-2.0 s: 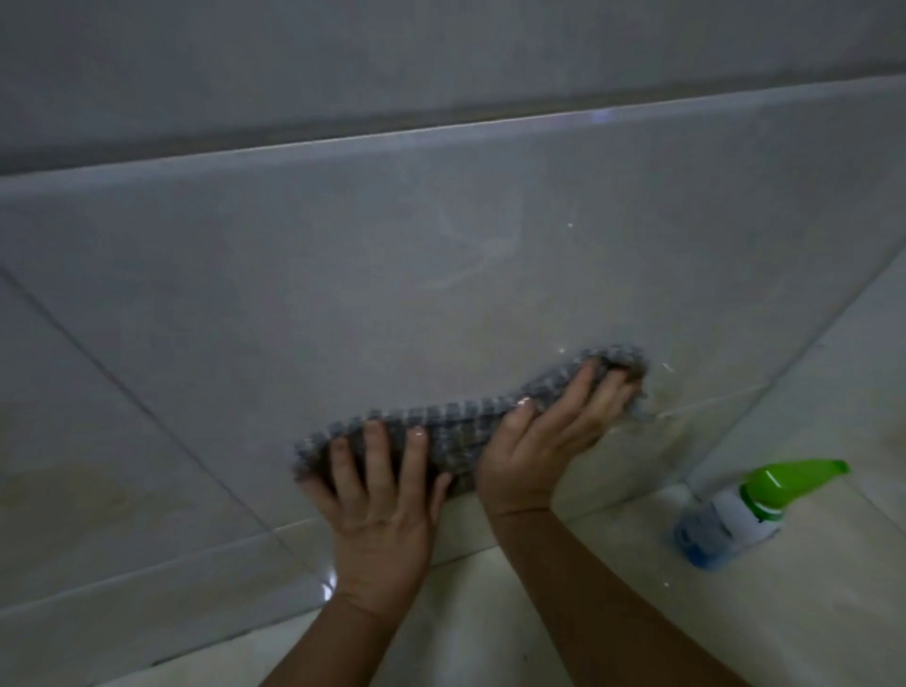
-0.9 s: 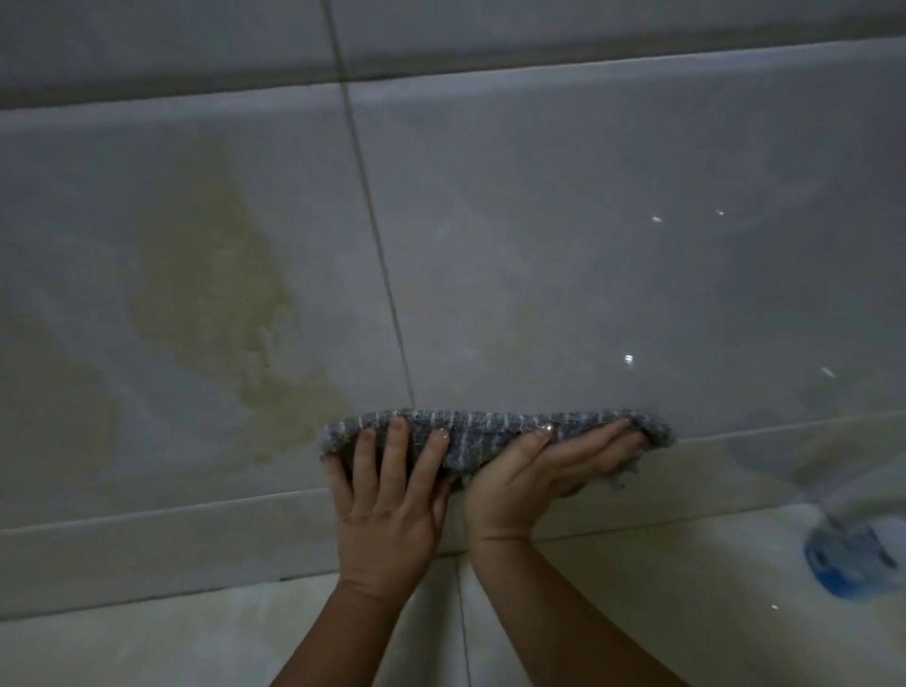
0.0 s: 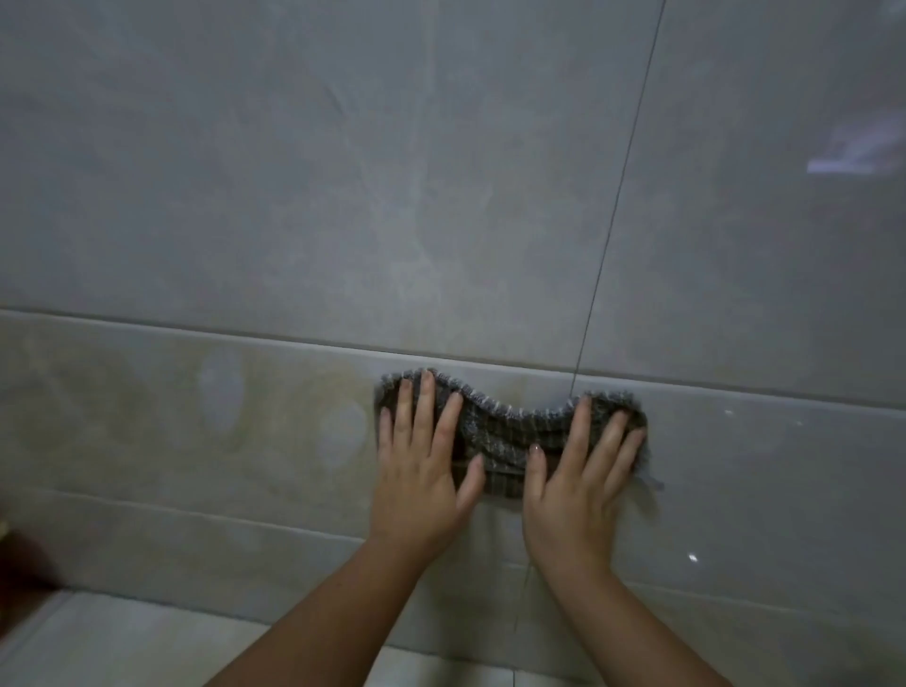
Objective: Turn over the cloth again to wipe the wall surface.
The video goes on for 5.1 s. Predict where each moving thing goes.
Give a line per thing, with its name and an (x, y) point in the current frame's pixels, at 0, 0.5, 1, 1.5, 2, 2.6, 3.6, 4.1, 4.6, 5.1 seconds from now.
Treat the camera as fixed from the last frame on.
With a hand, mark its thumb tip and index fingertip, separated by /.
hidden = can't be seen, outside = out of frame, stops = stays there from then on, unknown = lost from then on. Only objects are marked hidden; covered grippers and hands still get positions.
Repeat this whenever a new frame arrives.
gray striped cleaning cloth: (510, 442) (492, 415) (427, 400) (421, 389) (412, 401) (326, 376) (195, 390) (123, 381) (57, 378) (31, 356)
left hand: (475, 454)/(451, 389) (450, 427)/(439, 379) (401, 402)/(368, 354) (397, 390)/(350, 340) (392, 407)/(350, 354) (300, 375)/(250, 319) (166, 387)/(111, 339) (109, 373)/(31, 328) (42, 374)/outside (10, 343)/outside
right hand: (540, 446)/(588, 402) (531, 405)/(582, 383) (456, 409)/(473, 367) (439, 393)/(464, 350) (438, 408)/(458, 369) (350, 388)/(376, 348) (220, 411)/(228, 364) (144, 396)/(145, 349) (82, 394)/(61, 342) (49, 375)/(25, 322)

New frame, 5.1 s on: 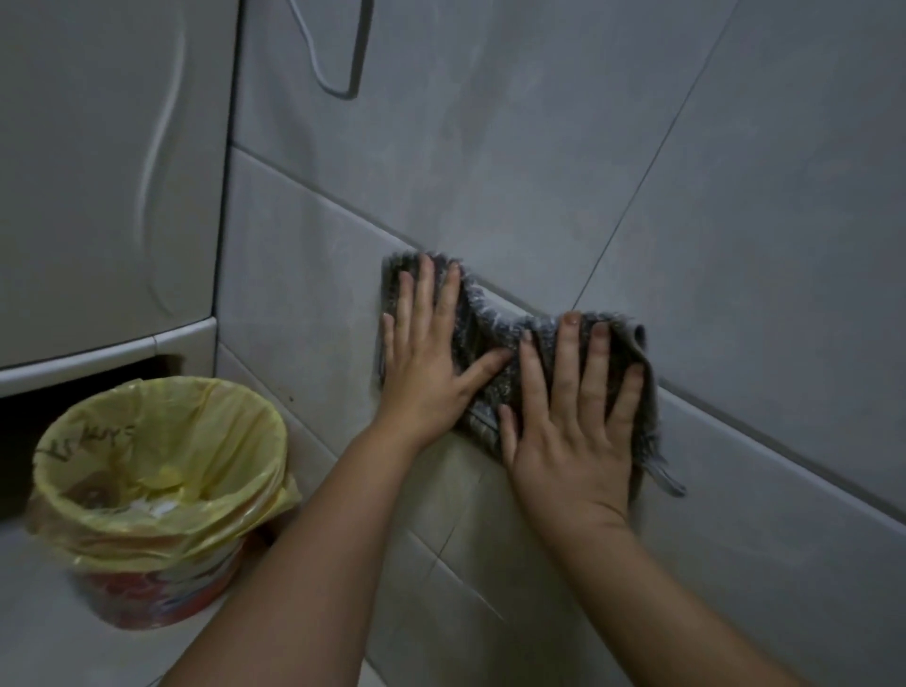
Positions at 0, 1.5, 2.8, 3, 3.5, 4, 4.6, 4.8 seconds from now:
gray striped cleaning cloth: (510, 375) (467, 465) (510, 548) (489, 523) (622, 614) (647, 680) outside outside
left hand: (504, 352)/(445, 270) (462, 438)/(425, 376) (495, 509)/(450, 435) (486, 507)/(446, 439) (617, 584)/(576, 496) (638, 638)/(586, 543) outside/(622, 611) outside/(643, 660)
right hand: (507, 403)/(537, 336) (467, 508)/(493, 454) (520, 576)/(540, 534) (493, 580)/(511, 531) (633, 649)/(652, 606) outside/(679, 681) outside outside

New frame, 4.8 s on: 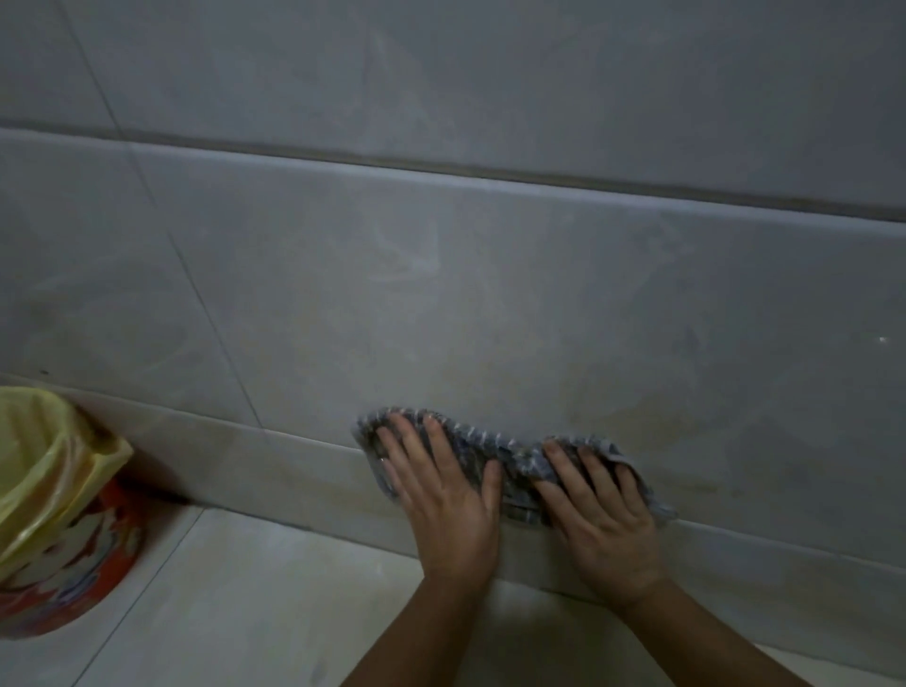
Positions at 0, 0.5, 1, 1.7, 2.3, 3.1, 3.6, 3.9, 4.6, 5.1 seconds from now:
gray striped cleaning cloth: (510, 472) (543, 448) (668, 408) (685, 414) (680, 507) (758, 531) (667, 404) (601, 471) (734, 434) (738, 484)
left hand: (494, 453)/(422, 409) (537, 427)/(477, 378) (656, 386)/(563, 343) (700, 387)/(605, 321) (678, 514)/(642, 440) (748, 547)/(706, 462) (643, 416)/(626, 321) (591, 474)/(535, 407) (707, 443)/(712, 371) (715, 442)/(730, 424)
right hand: (550, 489)/(539, 458) (578, 485)/(561, 448) (701, 441)/(744, 383) (720, 420)/(765, 368) (715, 532)/(714, 497) (781, 553)/(794, 504) (679, 431)/(722, 368) (624, 493)/(629, 444) (758, 458)/(784, 404) (782, 499)/(796, 497)

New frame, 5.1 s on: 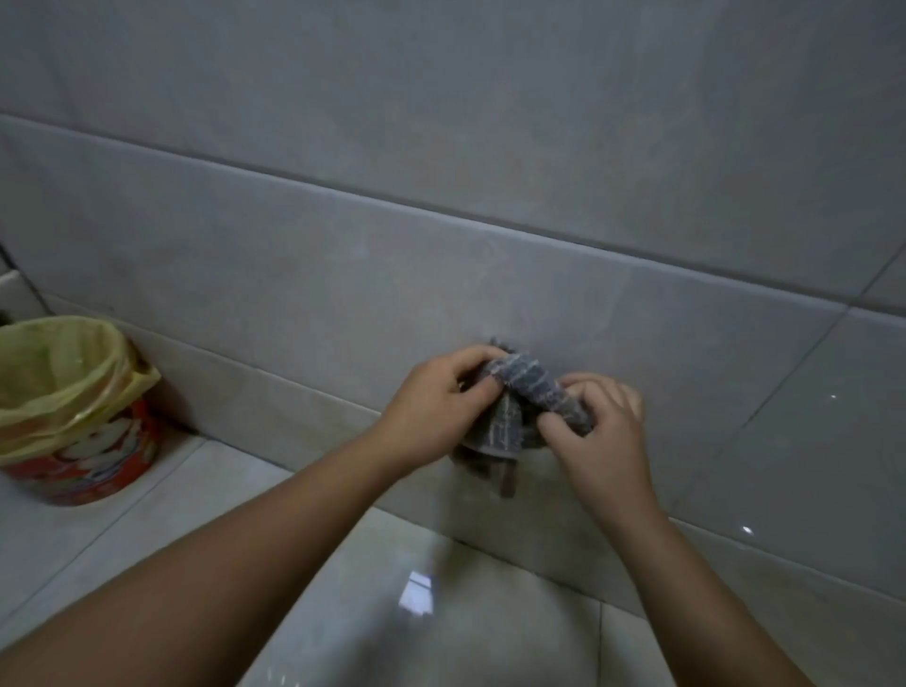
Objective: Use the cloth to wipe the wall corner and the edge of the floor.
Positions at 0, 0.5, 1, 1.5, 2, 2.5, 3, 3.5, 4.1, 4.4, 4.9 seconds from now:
gray striped cleaning cloth: (517, 404) (430, 486) (453, 318) (369, 419) (309, 401) (267, 408) (181, 338) (211, 402) (216, 381) (223, 420) (246, 377)
left hand: (502, 374)/(518, 367) (421, 426)/(444, 394) (278, 380)/(283, 370) (197, 390)/(210, 380) (152, 396)/(165, 384) (127, 391)/(150, 382) (125, 390)/(146, 378) (125, 405)/(146, 394) (122, 413)/(143, 402) (118, 420)/(141, 409) (146, 386)/(165, 380)
right hand: (542, 416)/(554, 418) (434, 499)/(429, 466) (413, 355)/(416, 300) (359, 461)/(339, 452) (320, 426)/(278, 412) (303, 421)/(253, 407) (182, 368)/(151, 345) (215, 428)/(182, 410) (217, 408)/(186, 394) (230, 444)/(201, 426) (249, 407)/(219, 393)

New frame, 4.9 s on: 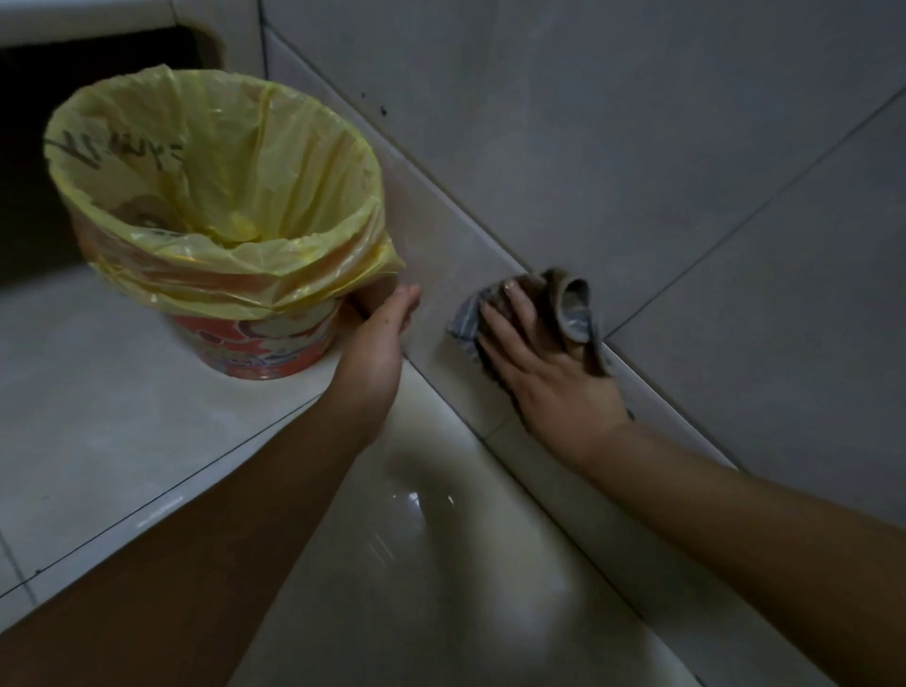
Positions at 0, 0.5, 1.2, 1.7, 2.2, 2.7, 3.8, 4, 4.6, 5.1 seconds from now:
gray striped cleaning cloth: (535, 326) (652, 398) (623, 407) (605, 495) (550, 484) (660, 494) (815, 579) (751, 578) (752, 586) (624, 522)
left hand: (414, 286)/(424, 278) (600, 337)/(592, 239) (566, 344)/(584, 253) (528, 357)/(556, 282) (534, 364)/(557, 290) (566, 377)/(569, 292) (640, 492)/(675, 417) (633, 495)/(666, 420) (627, 498)/(655, 422) (557, 481)/(590, 416)
right hand: (521, 375)/(484, 329) (620, 432)/(580, 378) (605, 448)/(560, 395) (631, 512)/(578, 481) (553, 516)/(535, 495) (649, 525)/(614, 473) (785, 591)/(749, 528) (761, 615)/(718, 553) (760, 623)/(720, 562) (618, 539)/(581, 493)

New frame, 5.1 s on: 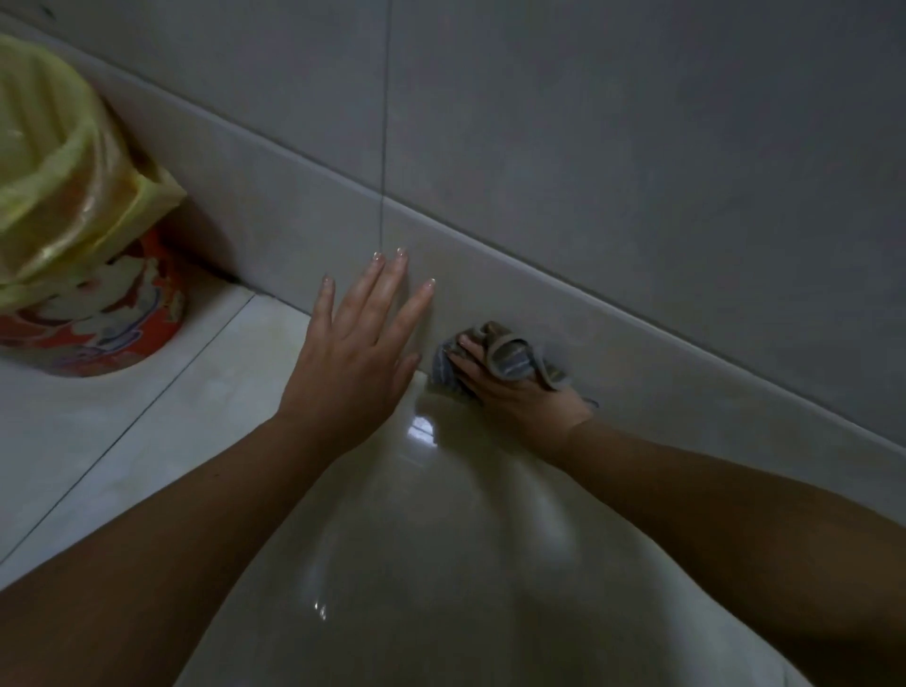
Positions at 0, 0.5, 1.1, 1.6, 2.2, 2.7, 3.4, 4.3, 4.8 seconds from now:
gray striped cleaning cloth: (498, 364) (499, 394) (697, 452) (785, 447) (854, 491) (653, 441) (575, 426) (749, 486) (888, 508)
left hand: (411, 349)/(414, 276) (390, 347)/(390, 277) (489, 348)/(498, 270) (583, 395)/(580, 304) (653, 446)/(660, 353) (577, 435)/(574, 348) (556, 434)/(549, 349) (660, 479)/(663, 393) (754, 487)/(758, 400)
right hand: (489, 378)/(462, 355) (499, 428)/(482, 410) (695, 492)/(632, 465) (782, 474)/(730, 429) (862, 523)/(800, 469) (662, 487)/(632, 441) (561, 446)/(540, 408) (773, 516)/(723, 482) (896, 522)/(839, 483)

